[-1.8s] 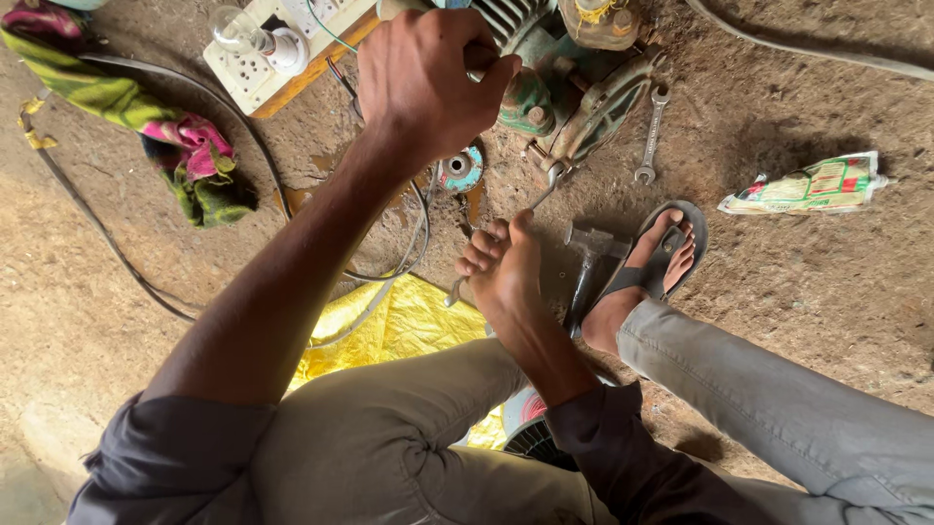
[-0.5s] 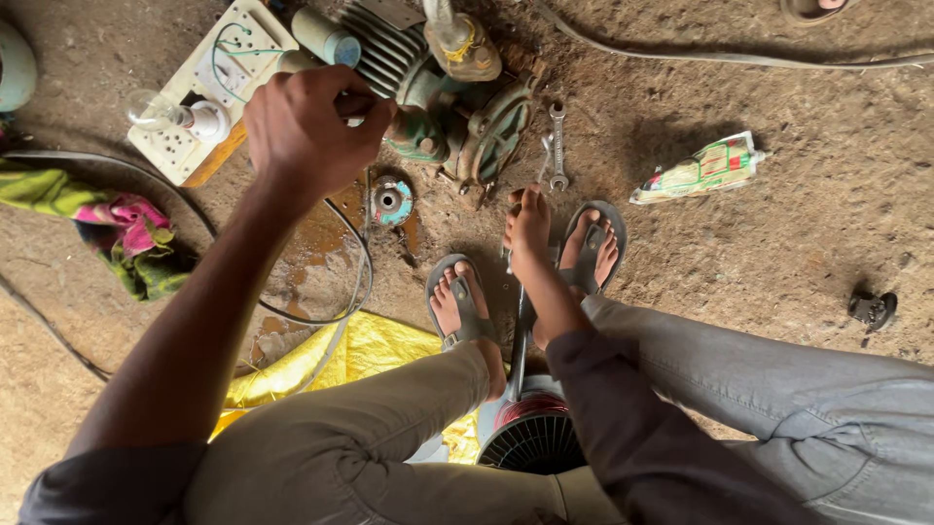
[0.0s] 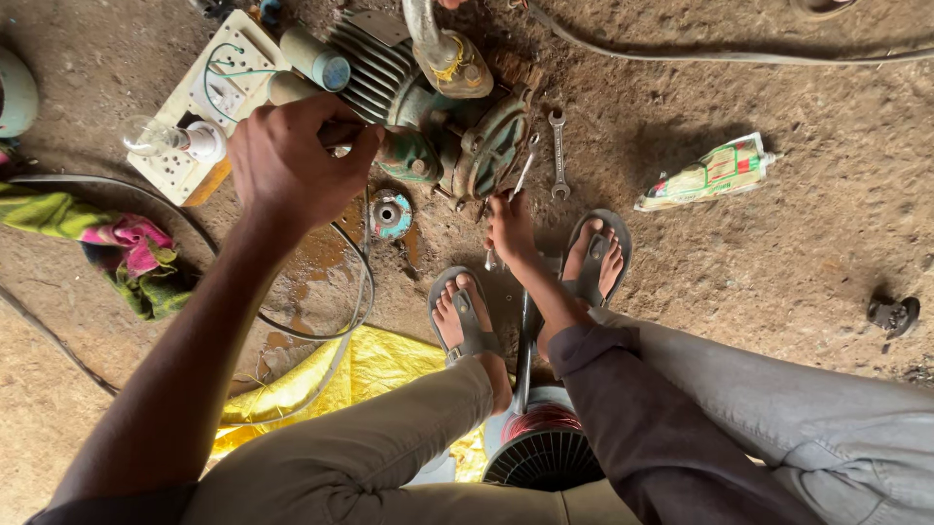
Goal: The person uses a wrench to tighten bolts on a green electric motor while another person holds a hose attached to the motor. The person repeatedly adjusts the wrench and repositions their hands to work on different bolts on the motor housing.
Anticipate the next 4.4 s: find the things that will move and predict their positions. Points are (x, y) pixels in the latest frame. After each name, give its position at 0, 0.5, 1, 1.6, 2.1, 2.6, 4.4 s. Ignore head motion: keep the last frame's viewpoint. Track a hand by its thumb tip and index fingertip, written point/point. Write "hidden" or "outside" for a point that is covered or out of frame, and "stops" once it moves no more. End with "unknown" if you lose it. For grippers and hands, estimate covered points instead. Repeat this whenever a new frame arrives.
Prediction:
long ring wrench: (512, 201) (512, 197) (508, 192) (520, 164) stops
short open-ended wrench: (558, 153) (558, 153) (558, 153) (558, 153) (566, 126) (569, 110) (546, 126)
left hand: (367, 121)/(353, 129) (363, 122)/(349, 130) (360, 118)/(345, 124) (365, 127)/(346, 130) (374, 122)/(351, 126) (374, 118)/(355, 128) (381, 125)/(380, 113)
right hand: (496, 192)/(496, 198) (483, 216)/(497, 198) (468, 221)/(486, 185) (518, 196)/(546, 179) (561, 181)/(581, 156) (616, 119)/(599, 93) (562, 128)/(566, 112)

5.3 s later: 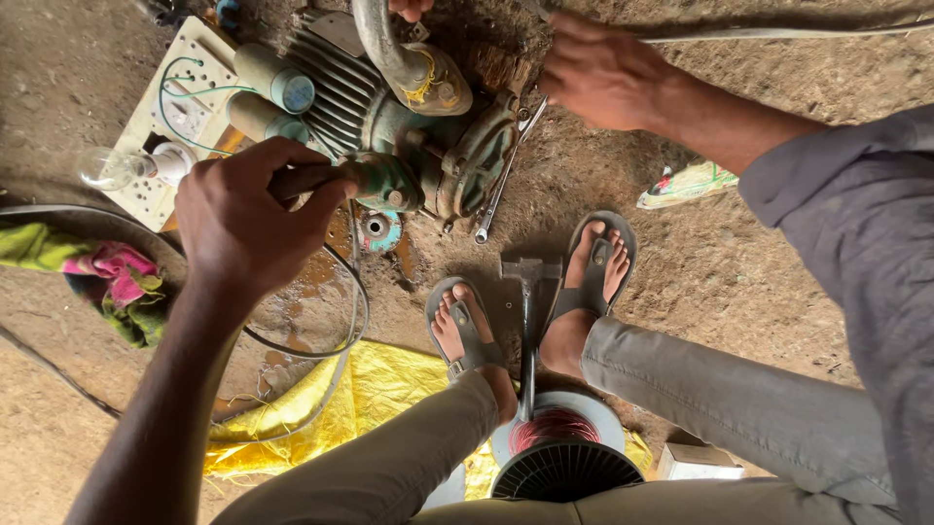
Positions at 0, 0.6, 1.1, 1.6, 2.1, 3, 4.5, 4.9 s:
short open-ended wrench: (541, 106) (533, 113) (534, 113) (535, 113) (537, 113) (538, 74) (485, 121) (500, 97)
left hand: (343, 177)/(319, 171) (350, 177)/(306, 188) (328, 195)/(287, 213) (331, 225)/(295, 241) (350, 177)/(317, 179) (363, 170)/(321, 169) (368, 172)/(334, 179) (366, 168)/(339, 170)
right hand: (581, 95)/(573, 74) (571, 97)/(567, 77) (559, 147)/(559, 135) (532, 152)/(538, 139) (537, 114)/(551, 93) (559, 90)/(567, 84) (550, 84)/(526, 54) (534, 75)/(532, 59)

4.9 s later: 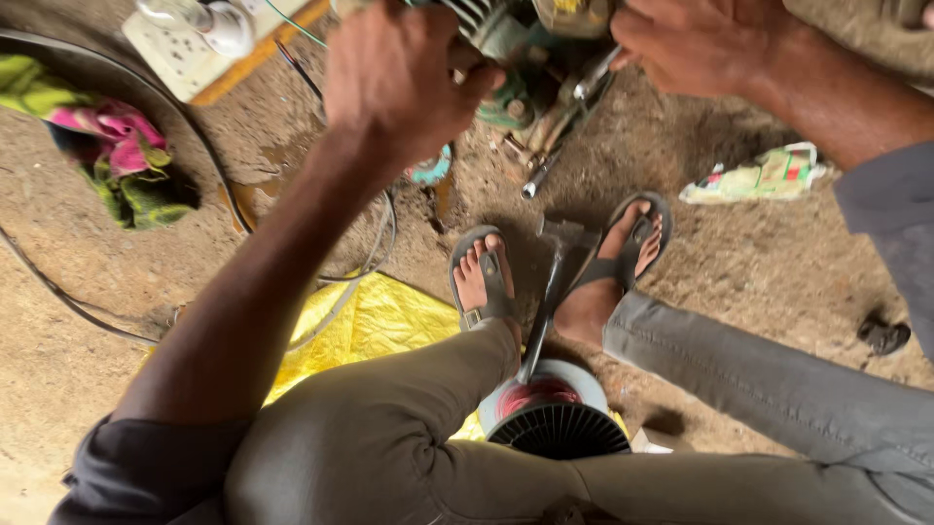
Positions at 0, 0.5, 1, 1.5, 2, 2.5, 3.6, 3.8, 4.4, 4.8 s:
short open-ended wrench: (610, 61) (603, 72) (595, 83) (585, 187) (525, 206) (519, 193) (512, 203) (517, 199) (525, 198) (533, 196)
left hand: (486, 76)/(455, 71) (478, 74)/(468, 62) (481, 74)/(454, 59) (476, 79)/(450, 70) (485, 81)/(446, 74) (492, 80)/(440, 83) (480, 73)/(440, 82) (475, 73)/(435, 83) (484, 79)/(447, 82) (485, 80)/(454, 82)

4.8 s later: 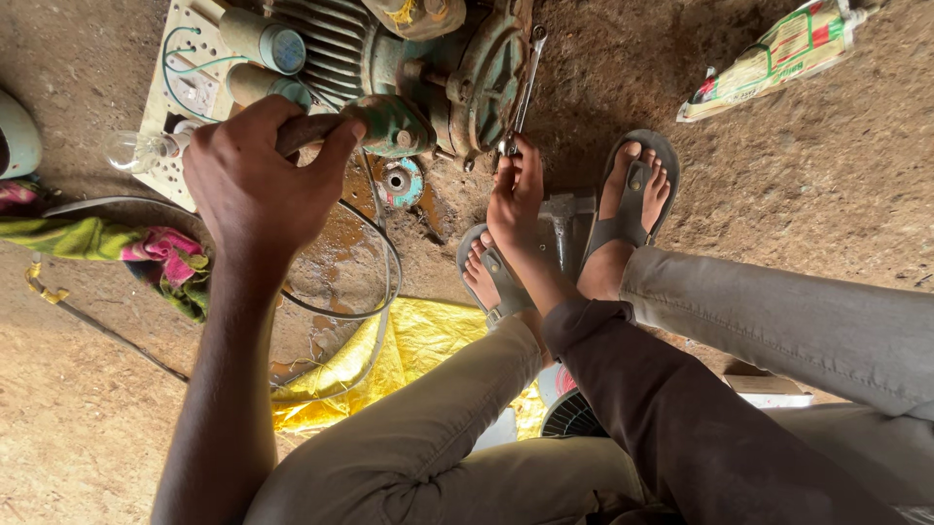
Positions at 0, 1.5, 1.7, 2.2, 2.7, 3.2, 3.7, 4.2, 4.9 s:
short open-ended wrench: (505, 172) (511, 178) (504, 188) (512, 192) (500, 191) (495, 192) (489, 195) (486, 195) (496, 197)
left hand: (349, 118)/(319, 137) (364, 116)/(336, 137) (366, 117)/(334, 142) (354, 125)/(320, 148) (351, 118)/(321, 145) (352, 119)/(323, 146) (365, 110)/(338, 139) (373, 100)/(346, 124) (336, 110)/(309, 140)
right hand: (510, 158)/(512, 141) (516, 154)/(515, 153) (516, 151)/(515, 153) (519, 160)/(519, 161) (501, 154)/(507, 154) (504, 175)/(485, 196) (505, 163)/(491, 188) (501, 166)/(493, 178) (505, 179)/(492, 209)

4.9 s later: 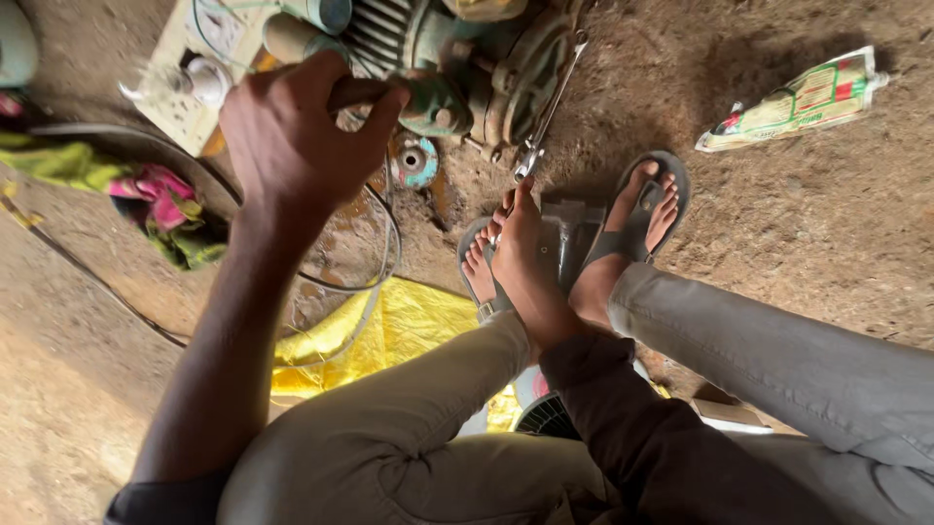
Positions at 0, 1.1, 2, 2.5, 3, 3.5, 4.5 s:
short open-ended wrench: (514, 194) (527, 174) (523, 179) (507, 188) (539, 216) (500, 209) (471, 262)
left hand: (389, 79)/(357, 103) (395, 97)/(366, 123) (416, 87)/(386, 106) (417, 90)/(382, 114) (389, 108)/(351, 120) (390, 105)/(351, 120) (400, 99)/(354, 109)
right hand: (526, 178)/(508, 205) (520, 171)/(514, 180) (535, 161)/(526, 192) (539, 161)/(521, 190) (554, 182)/(539, 210) (506, 189)/(500, 222) (495, 200)/(479, 221)

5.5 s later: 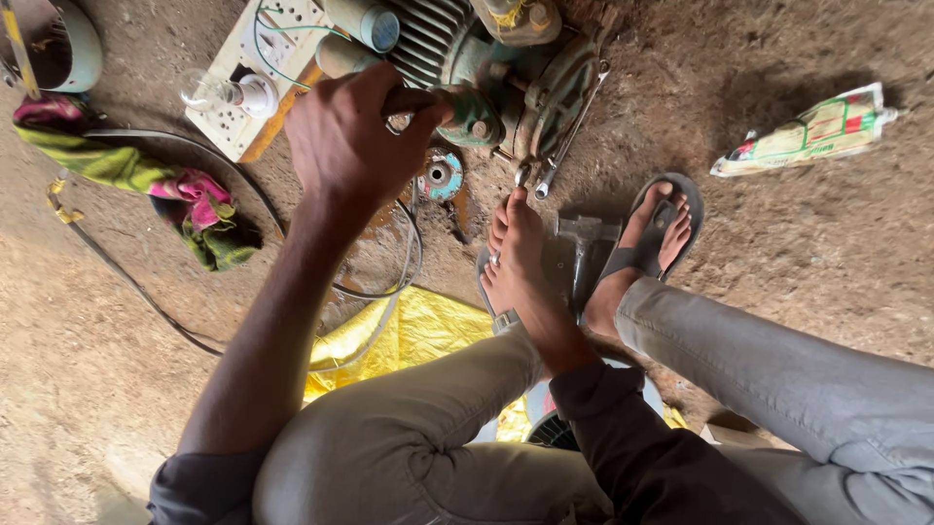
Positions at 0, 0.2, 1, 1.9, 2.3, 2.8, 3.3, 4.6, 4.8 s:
long ring wrench: (574, 128) (574, 128) (574, 128) (588, 140) (584, 179) (633, 189) (536, 243) (488, 244) (483, 247)
short open-ended wrench: (508, 216) (510, 213) (649, 110) stops
left hand: (442, 102)/(406, 116) (445, 100)/(403, 117) (450, 114)/(413, 122) (444, 110)/(406, 121) (434, 128)/(392, 135) (431, 136)/(397, 146) (435, 118)/(396, 126) (426, 110)/(401, 126) (432, 105)/(394, 126)
right hand: (522, 195)/(507, 226) (525, 186)/(509, 220) (613, 166)/(605, 167) (558, 185)/(578, 183) (563, 198)/(570, 194) (605, 190)/(626, 164) (549, 234)/(536, 263) (514, 225)/(495, 264) (509, 229)/(490, 271)

